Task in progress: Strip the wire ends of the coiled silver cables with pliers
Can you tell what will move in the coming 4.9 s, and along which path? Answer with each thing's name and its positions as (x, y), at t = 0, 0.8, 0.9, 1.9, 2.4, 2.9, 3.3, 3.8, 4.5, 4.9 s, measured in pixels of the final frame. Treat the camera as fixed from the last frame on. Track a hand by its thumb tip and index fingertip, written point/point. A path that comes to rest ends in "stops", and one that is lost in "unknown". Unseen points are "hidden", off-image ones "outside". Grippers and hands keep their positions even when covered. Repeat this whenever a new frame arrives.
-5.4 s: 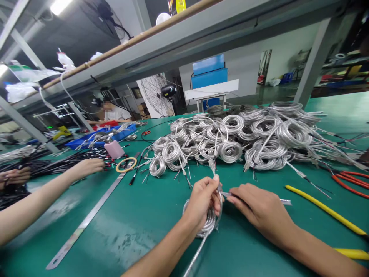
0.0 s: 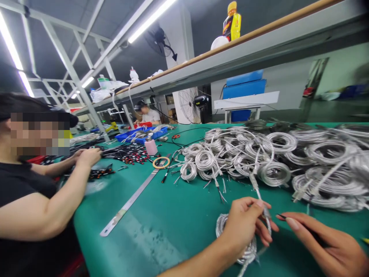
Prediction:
coiled silver cable: (242, 240) (247, 240) stops
thin metal blade knife: (316, 235) (309, 239) (308, 237) (308, 238) (312, 244) (308, 236) (309, 236) (313, 237) (315, 234) (328, 236)
left hand: (266, 199)/(272, 207) (271, 195)/(266, 210) (271, 195)/(266, 211) (273, 197)/(268, 213) (273, 198)/(269, 213) (269, 195)/(268, 212) (271, 197)/(268, 212) (269, 193)/(266, 211) (269, 193)/(267, 210) (265, 193)/(268, 205)
right hand: (286, 226)/(278, 221) (280, 224)/(283, 238) (280, 223)/(283, 239) (279, 225)/(280, 240) (284, 228)/(277, 236) (278, 228)/(275, 230) (278, 226)/(274, 228) (280, 229)/(277, 230) (285, 223)/(279, 224) (289, 208)/(292, 225)

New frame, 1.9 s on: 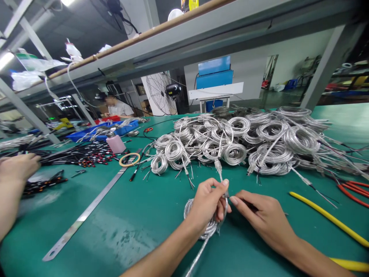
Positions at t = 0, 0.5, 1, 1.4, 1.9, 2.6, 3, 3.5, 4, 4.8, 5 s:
thin metal blade knife: (253, 205) (255, 209) (254, 202) (255, 203) (258, 203) (259, 200) (269, 200) (285, 204) (270, 197) (263, 200) (264, 201)
left hand: (228, 177)/(225, 192) (228, 178)/(226, 192) (225, 176)/(225, 192) (227, 177)/(225, 191) (224, 175)/(224, 191) (224, 174)/(224, 190) (222, 175)/(226, 185) (232, 196)/(230, 181) (227, 178)/(226, 186) (224, 173)/(221, 190) (224, 173)/(222, 190)
right hand: (233, 200)/(235, 212) (236, 202)/(232, 210) (232, 203)/(231, 206) (233, 202)/(231, 204) (234, 203)/(232, 205) (237, 198)/(234, 199) (242, 184)/(245, 197) (245, 187)/(253, 197) (242, 185)/(241, 191) (236, 201)/(231, 200) (236, 201)/(230, 200)

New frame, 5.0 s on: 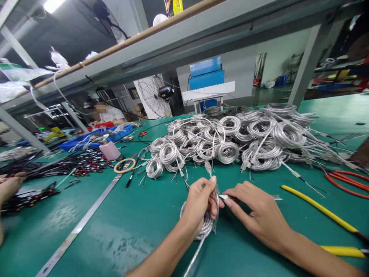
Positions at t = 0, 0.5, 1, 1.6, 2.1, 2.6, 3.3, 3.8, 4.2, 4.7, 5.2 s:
coiled silver cable: (205, 222) (205, 222) (204, 222) (204, 222) (200, 223) (195, 219) (193, 219) (197, 220) (192, 215) stops
thin metal blade knife: (250, 198) (251, 198) (251, 198) (253, 192) (272, 198) (353, 194) outside stops
yellow-handled pliers: (346, 228) (346, 228) (346, 228) (346, 228) (346, 228) (346, 228) (342, 236) (256, 183) (246, 191) (251, 188) (246, 196)
left hand: (216, 173)/(215, 189) (216, 173)/(215, 189) (216, 174)/(216, 189) (215, 174)/(217, 189) (235, 193)/(224, 184) (232, 190)/(226, 185) (235, 194)/(230, 188) (219, 181)/(221, 177) (225, 185)/(225, 179) (230, 189)/(229, 181) (230, 189)/(229, 186)
right hand: (229, 200)/(224, 199) (229, 199)/(224, 198) (229, 198)/(225, 199) (231, 192)/(228, 190) (244, 185)/(245, 188) (314, 189)/(317, 187) (306, 246)/(304, 247) (236, 173)/(234, 179) (224, 186)/(220, 173) (228, 178)/(218, 184) (222, 186)/(215, 180)

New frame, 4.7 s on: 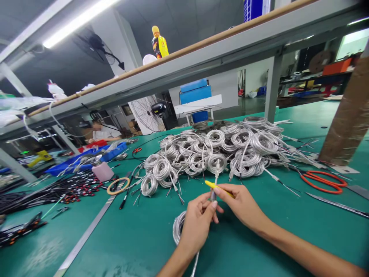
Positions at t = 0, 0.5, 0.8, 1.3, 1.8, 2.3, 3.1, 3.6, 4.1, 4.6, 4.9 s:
yellow-handled pliers: (232, 196) (230, 204) (233, 205) (234, 196) (232, 202) (232, 206) (234, 197) (234, 202) (233, 206) (235, 194) (233, 207)
left hand: (218, 199)/(219, 192) (218, 200)/(218, 197) (219, 202)/(218, 202) (219, 203)/(216, 203) (217, 200)/(217, 207) (218, 200)/(217, 205) (215, 198)/(218, 213) (216, 199)/(216, 213) (214, 200)/(214, 211) (216, 199)/(217, 202) (217, 202)/(211, 201)
right hand: (215, 189)/(209, 195) (212, 197)/(207, 192) (213, 197)/(207, 190) (217, 187)/(212, 197) (214, 194)/(210, 190) (213, 201)/(209, 188) (215, 190)/(211, 195) (214, 196)/(210, 192) (212, 203)/(210, 188) (218, 187)/(211, 190) (214, 203)/(210, 188)

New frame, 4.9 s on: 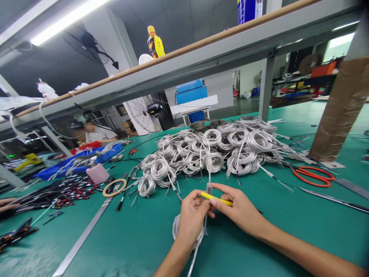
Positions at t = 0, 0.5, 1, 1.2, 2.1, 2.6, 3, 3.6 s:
coiled silver cable: (187, 230) (187, 231) (184, 230) (184, 230) (185, 230) (184, 231) (183, 228) (183, 207)
yellow-handled pliers: (231, 203) (229, 203) (234, 191) (236, 188) (233, 194) (231, 196) (231, 195) (228, 204)
left hand: (215, 199)/(210, 199) (215, 199)/(209, 194) (215, 197)/(218, 194) (214, 196)/(215, 192) (214, 195)/(220, 198) (215, 196)/(216, 194) (216, 197)/(217, 198) (173, 172)/(170, 174)
right hand: (212, 200)/(208, 186) (209, 202)/(203, 189) (218, 183)/(212, 188) (218, 183)/(211, 182) (214, 190)/(209, 181) (214, 192)/(208, 187) (214, 191)/(210, 188) (210, 209)/(210, 211)

